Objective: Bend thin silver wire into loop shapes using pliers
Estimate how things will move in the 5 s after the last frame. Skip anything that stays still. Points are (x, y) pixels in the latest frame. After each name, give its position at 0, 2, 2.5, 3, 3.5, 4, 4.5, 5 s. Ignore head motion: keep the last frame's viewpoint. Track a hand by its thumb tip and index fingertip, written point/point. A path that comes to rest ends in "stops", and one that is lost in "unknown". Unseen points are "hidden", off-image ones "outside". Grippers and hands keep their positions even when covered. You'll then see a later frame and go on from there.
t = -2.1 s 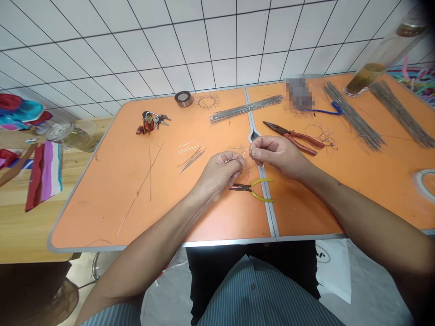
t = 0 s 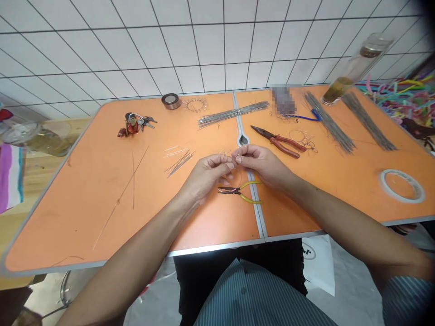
tangle of thin wire scraps: hidden (361, 109) (355, 126) stops
left hand: (238, 165)/(234, 166) (235, 165)/(234, 167) (234, 163)/(232, 166) (237, 165)/(235, 167) (239, 169)/(237, 170) (239, 169)/(237, 170) (228, 157)/(230, 158) (228, 157)/(228, 156)
right hand: (235, 159)/(236, 158) (361, 106)/(359, 107) (390, 113)/(409, 107) (239, 147)/(242, 150) (235, 154)/(240, 153) (237, 152)/(243, 156) (242, 144)/(249, 147) (243, 151)/(245, 153)

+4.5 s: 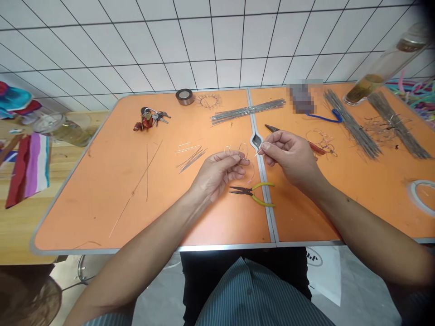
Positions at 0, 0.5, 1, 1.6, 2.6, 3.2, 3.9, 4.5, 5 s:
thin silver wire being looped: (243, 162) (242, 160) (242, 160) (243, 161) (245, 167) (245, 167) (244, 172) stops
left hand: (242, 157)/(244, 158) (242, 157)/(242, 156) (242, 156)/(244, 157) (244, 158)/(244, 157) (246, 164)/(249, 164) (249, 162)/(248, 167) (254, 163)/(247, 165) (252, 168)/(248, 168) (253, 173)/(249, 171)
right hand: (259, 144)/(265, 148) (259, 152)/(261, 154) (261, 157)/(256, 164) (258, 158)/(254, 166) (253, 151)/(262, 153) (250, 151)/(259, 152) (246, 162)/(251, 162) (245, 165)/(250, 164) (243, 166)/(249, 165)

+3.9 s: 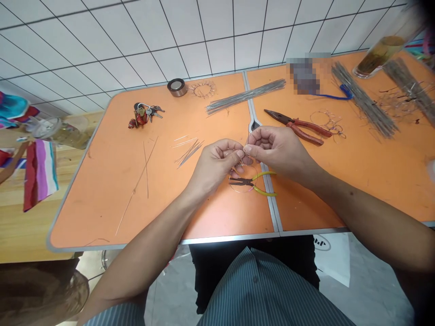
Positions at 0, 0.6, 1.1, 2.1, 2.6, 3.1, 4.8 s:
thin silver wire being looped: (242, 162) (242, 165) (242, 166) (233, 155) (233, 155) (235, 154) (204, 135)
left hand: (252, 151)/(245, 154) (251, 157)/(246, 157) (252, 163)/(247, 161) (237, 141)/(230, 146) (240, 144)/(232, 148) (238, 139)/(233, 147) (195, 113)/(195, 127)
right hand: (244, 151)/(249, 150) (244, 154)/(249, 153) (241, 156)/(247, 154) (240, 156)/(243, 155) (236, 156)/(241, 158) (240, 156)/(245, 159) unknown

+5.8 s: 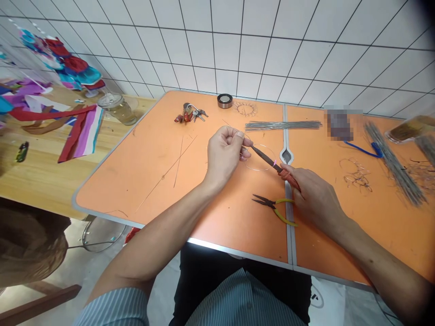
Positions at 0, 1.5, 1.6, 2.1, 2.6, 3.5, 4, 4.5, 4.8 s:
left hand: (244, 132)/(242, 138) (247, 133)/(244, 141) (247, 133)/(244, 140) (247, 134)/(245, 141) (247, 128)/(243, 139) (251, 127)/(246, 140) stops
right hand: (289, 179)/(279, 168) (282, 181)/(278, 185) (282, 180)/(279, 186) (280, 181)/(281, 190) (280, 181)/(277, 185) (281, 180)/(276, 184) (280, 181)/(276, 185) (278, 182)/(287, 193) (278, 182)/(291, 194)

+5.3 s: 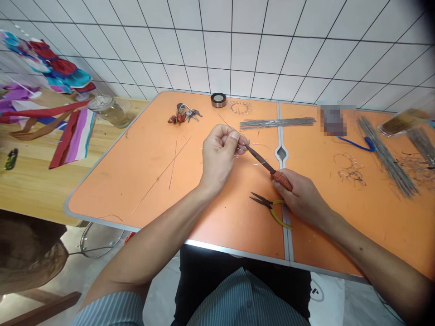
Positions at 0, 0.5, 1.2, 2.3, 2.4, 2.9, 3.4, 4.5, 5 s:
thin silver wire being looped: (243, 147) (243, 147) (241, 146) (265, 173) (264, 174) (265, 180) (268, 179) (269, 176) (271, 180)
red-handled long-nose pliers: (275, 174) (276, 174) (277, 173) (324, 164) stops
left hand: (243, 125)/(238, 139) (244, 124)/(238, 137) (241, 122)/(235, 137) (270, 156)/(264, 162) (268, 156)/(262, 162) (274, 165)/(269, 171) (279, 167)/(272, 170) (277, 164)/(266, 164) (287, 174)/(274, 178)
right hand: (273, 180)/(282, 190) (274, 180)/(271, 184) (277, 180)/(273, 179) (280, 172)/(276, 173) (279, 172)/(275, 173) (269, 178)/(271, 181) (272, 176)/(275, 179) (273, 176)/(275, 178) (274, 172)/(277, 171)

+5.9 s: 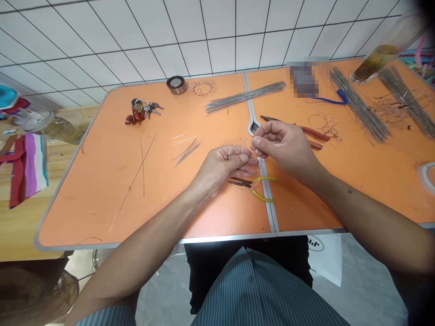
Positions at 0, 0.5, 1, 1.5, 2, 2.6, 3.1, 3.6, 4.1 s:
thin silver wire being looped: (245, 160) (244, 164) (243, 166) (245, 165) (245, 164) (245, 162) (247, 162) (246, 161) (239, 153)
left hand: (254, 155)/(251, 157) (258, 160)/(252, 161) (251, 160)/(250, 162) (254, 161)/(250, 161) (252, 157)/(249, 157) (249, 154)/(246, 154) (252, 154)/(246, 155) (254, 154)/(246, 156) (242, 141)/(235, 144)
right hand: (249, 140)/(256, 141) (244, 146)/(253, 145) (259, 145)/(248, 151) (262, 145)/(255, 152) (260, 145)/(253, 152) (260, 144)/(256, 151) (250, 159)/(256, 155) (249, 156)/(255, 154) (245, 160)/(249, 159)

